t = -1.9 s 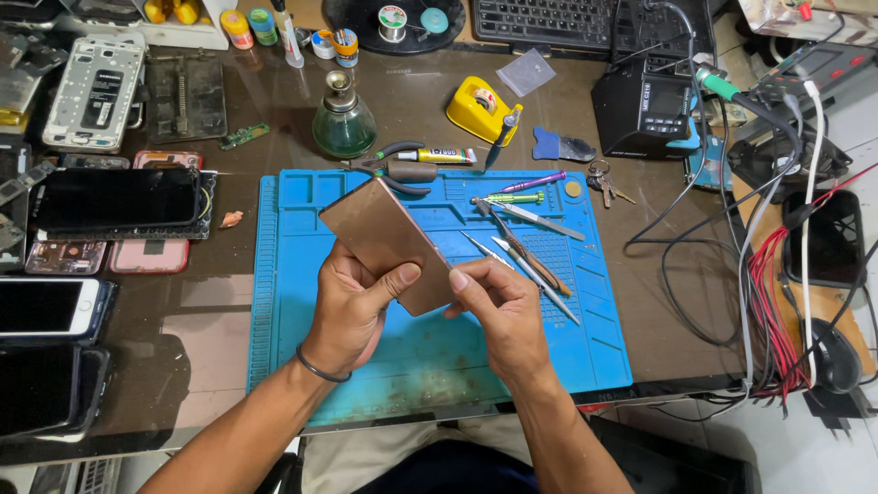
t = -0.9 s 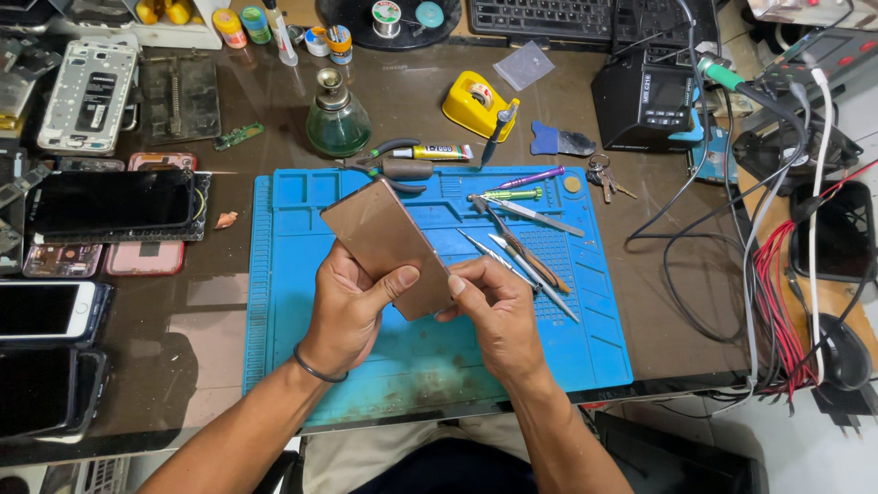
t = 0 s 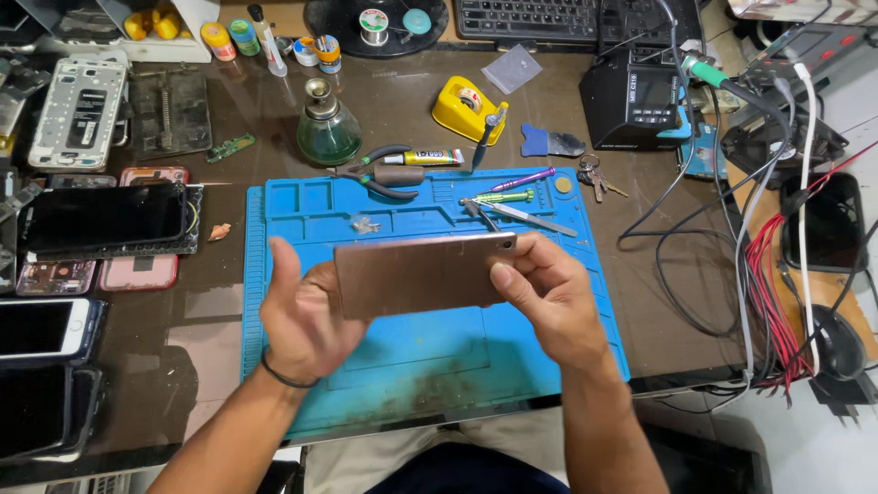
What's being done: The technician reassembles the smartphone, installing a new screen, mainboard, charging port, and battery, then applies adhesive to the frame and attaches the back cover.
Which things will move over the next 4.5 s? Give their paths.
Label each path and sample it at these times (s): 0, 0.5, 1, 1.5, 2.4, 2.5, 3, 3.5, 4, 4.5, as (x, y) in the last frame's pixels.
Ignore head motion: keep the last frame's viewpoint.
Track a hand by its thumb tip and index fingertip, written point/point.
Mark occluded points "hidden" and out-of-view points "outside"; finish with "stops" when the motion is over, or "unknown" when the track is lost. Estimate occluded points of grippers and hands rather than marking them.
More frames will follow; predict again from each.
rose-gold smartphone: (423, 274) (402, 277) (375, 255) (375, 253) (379, 255) (381, 256) (380, 255) (379, 257) (380, 257) (383, 265)
strip of clear tape: hidden hidden hidden hidden hidden hidden hidden hidden (502, 120) (528, 102)
left hand: (275, 242)/(376, 276) (410, 270)/(404, 261) (380, 254)/(375, 225) (374, 250)/(373, 218) (376, 251)/(377, 220) (377, 250)/(378, 219) (378, 252)/(378, 218) (377, 254)/(377, 219) (383, 244)/(377, 237) (381, 255)/(375, 251)
right hand: (499, 266)/(495, 265) (550, 123)/(544, 145) (499, 104)/(497, 99) (493, 107)/(492, 112) (513, 115)/(510, 104) (513, 112)/(516, 104) (508, 120)/(508, 121) (513, 121)/(508, 123) (510, 124)/(501, 131) (537, 104)/(530, 102)

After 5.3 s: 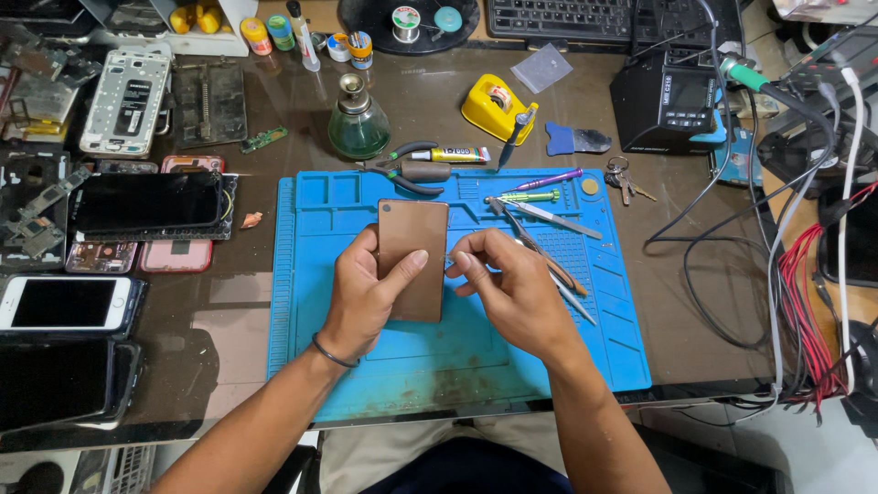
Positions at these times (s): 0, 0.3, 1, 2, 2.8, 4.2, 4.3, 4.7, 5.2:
rose-gold smartphone: (412, 258) (414, 259) (405, 260) (408, 265) (430, 297) (433, 280) (437, 280) (424, 288) (428, 282)
strip of clear tape: (442, 261) (413, 260) (410, 269) (439, 266) (454, 290) (456, 267) (459, 264) (442, 264) hidden
left hand: (427, 253)/(414, 235) (438, 264)/(420, 241) (429, 257)/(405, 249) (434, 261)/(410, 252) (449, 285)/(442, 266) (450, 259)/(438, 251) (448, 258)/(441, 256) (419, 253)/(439, 235) (429, 262)/(430, 250)
right hand: (458, 257)/(453, 262) (455, 252)/(452, 260) (458, 257)/(444, 252) (453, 255)/(450, 263) (446, 268)/(444, 270) (460, 267)/(461, 275) (466, 267)/(462, 274) (468, 276)/(466, 246) (469, 287)/(458, 257)

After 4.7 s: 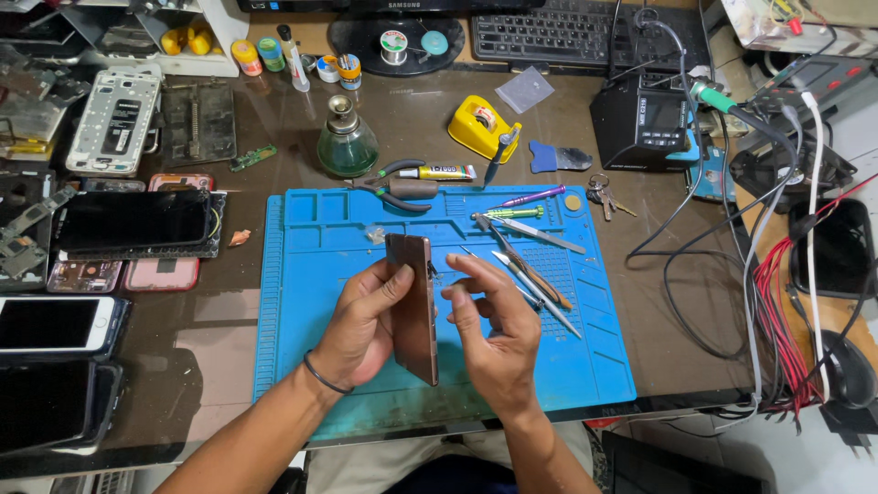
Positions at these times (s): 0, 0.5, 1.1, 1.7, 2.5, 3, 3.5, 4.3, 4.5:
rose-gold smartphone: (413, 305) (417, 299) (309, 249) (337, 255) (356, 269) (366, 266) (399, 227) (420, 262) (418, 258)
yellow glue tube: (440, 172) (440, 172) (440, 172) (440, 172) (453, 199) (463, 219) (490, 227) (457, 225) (452, 231)
small white glue cap: (407, 173) (407, 173) (407, 173) (407, 173) (435, 195) (455, 211) (476, 215) (447, 216) (449, 216)
left hand: (408, 271)/(428, 252) (418, 279)/(419, 267) (272, 220)/(304, 205) (305, 227)/(327, 219) (342, 242)/(353, 219) (356, 238)/(360, 218) (392, 192)/(400, 173) (422, 233)/(429, 226) (423, 233)/(427, 224)
right hand: (456, 294)/(454, 264) (457, 304)/(446, 274) (518, 273)/(525, 291) (544, 137)/(539, 124) (433, 156)/(428, 149) (457, 213)/(445, 213) (465, 224)/(473, 203) (448, 230)/(449, 185) (454, 238)/(449, 192)

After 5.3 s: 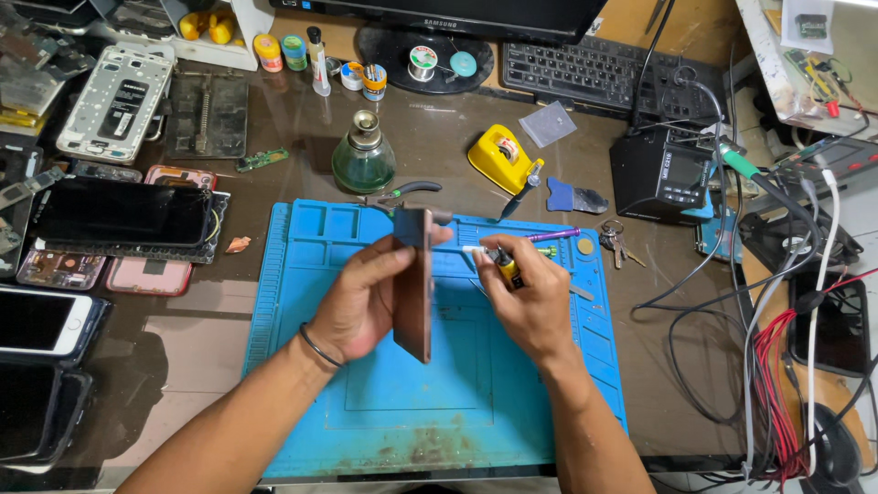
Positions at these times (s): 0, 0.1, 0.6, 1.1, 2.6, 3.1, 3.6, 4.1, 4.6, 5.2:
rose-gold smartphone: (413, 284) (395, 264) (406, 277) (415, 284) (423, 288) stops
yellow glue tube: (508, 270) (495, 275) (490, 279) (489, 274) (485, 276) (487, 279) stops
small white glue cap: (472, 252) (465, 264) (454, 260) stops
left hand: (415, 245)/(431, 232) (391, 231)/(411, 214) (408, 241)/(416, 230) (409, 248)/(418, 231) (418, 259)/(424, 238) stops
right hand: (479, 253)/(480, 243) (470, 267)/(472, 255) (470, 284)/(478, 248) (474, 286)/(495, 264) (477, 288)/(483, 260) stops

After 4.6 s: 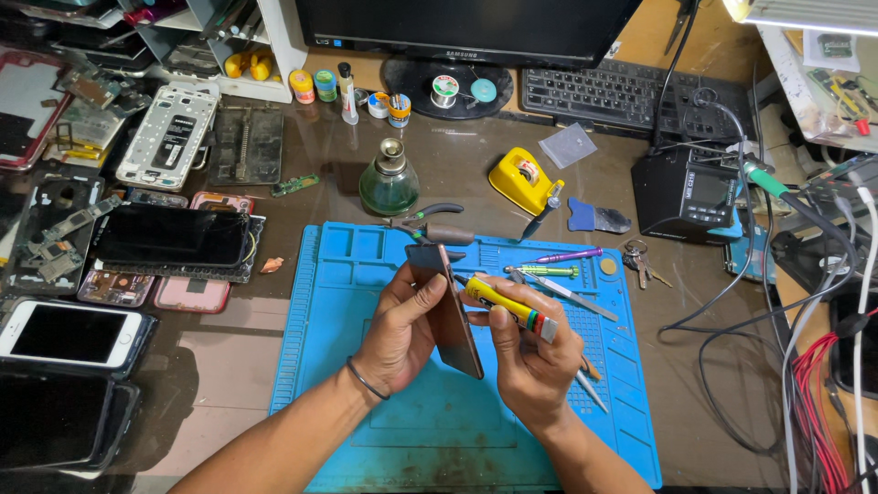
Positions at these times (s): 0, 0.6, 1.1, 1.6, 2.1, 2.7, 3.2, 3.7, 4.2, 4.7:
rose-gold smartphone: (446, 310) (445, 310) (441, 303) (445, 316) (445, 335) (453, 348) (466, 367) stops
yellow glue tube: (508, 305) (508, 305) (535, 302) (523, 250) (476, 288) (494, 313) (512, 339) stops
small white glue cap: (476, 281) (476, 281) (476, 281) (476, 281) (483, 280) (501, 273) (524, 268) (522, 274) stops
left hand: (439, 279)/(445, 258) (439, 279)/(445, 257) (431, 273)/(438, 259) (434, 271)/(459, 258) (444, 301)/(467, 283) (466, 323)/(489, 306) (485, 354)/(497, 337) (480, 352)/(495, 336) (477, 350)/(493, 334) (487, 349)/(490, 336)
right hand: (499, 314)/(501, 287) (499, 315)/(501, 288) (525, 314)/(530, 285) (513, 279)/(506, 254) (497, 278)/(496, 267) (509, 281)/(510, 271) (533, 258)/(521, 259) stops

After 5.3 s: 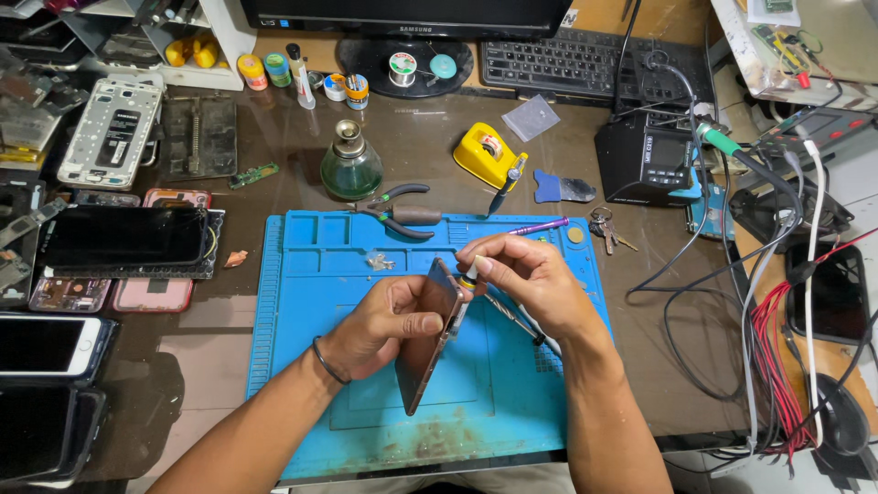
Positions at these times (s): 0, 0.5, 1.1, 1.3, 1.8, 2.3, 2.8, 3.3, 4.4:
rose-gold smartphone: (428, 336) (431, 340) (433, 341) (432, 341) (386, 273) (330, 215) (375, 243) (333, 221) (362, 239)
yellow glue tube: (461, 305) (464, 308) (465, 308) (464, 308) (621, 146) (558, 181) (553, 183) (546, 185) (546, 185)
small white glue cap: (473, 270) (478, 276) (477, 275) (481, 275) (667, 181) (576, 209) (567, 211) (558, 213) (558, 213)
left hand: (452, 319)/(454, 308) (455, 329)/(458, 312) (456, 327)/(459, 311) (454, 323)/(456, 310) (367, 240)/(395, 219) (303, 200)/(320, 179) (354, 221)/(364, 201) (306, 203)/(324, 180) (350, 221)/(351, 210)
right hand: (477, 261)/(467, 266) (476, 271)/(474, 266) (468, 270)/(474, 268) (476, 266)/(466, 264) (666, 180)/(675, 182) (595, 185)/(596, 182) (530, 154)/(525, 147) (572, 100)/(567, 116) (439, 263)/(438, 262)

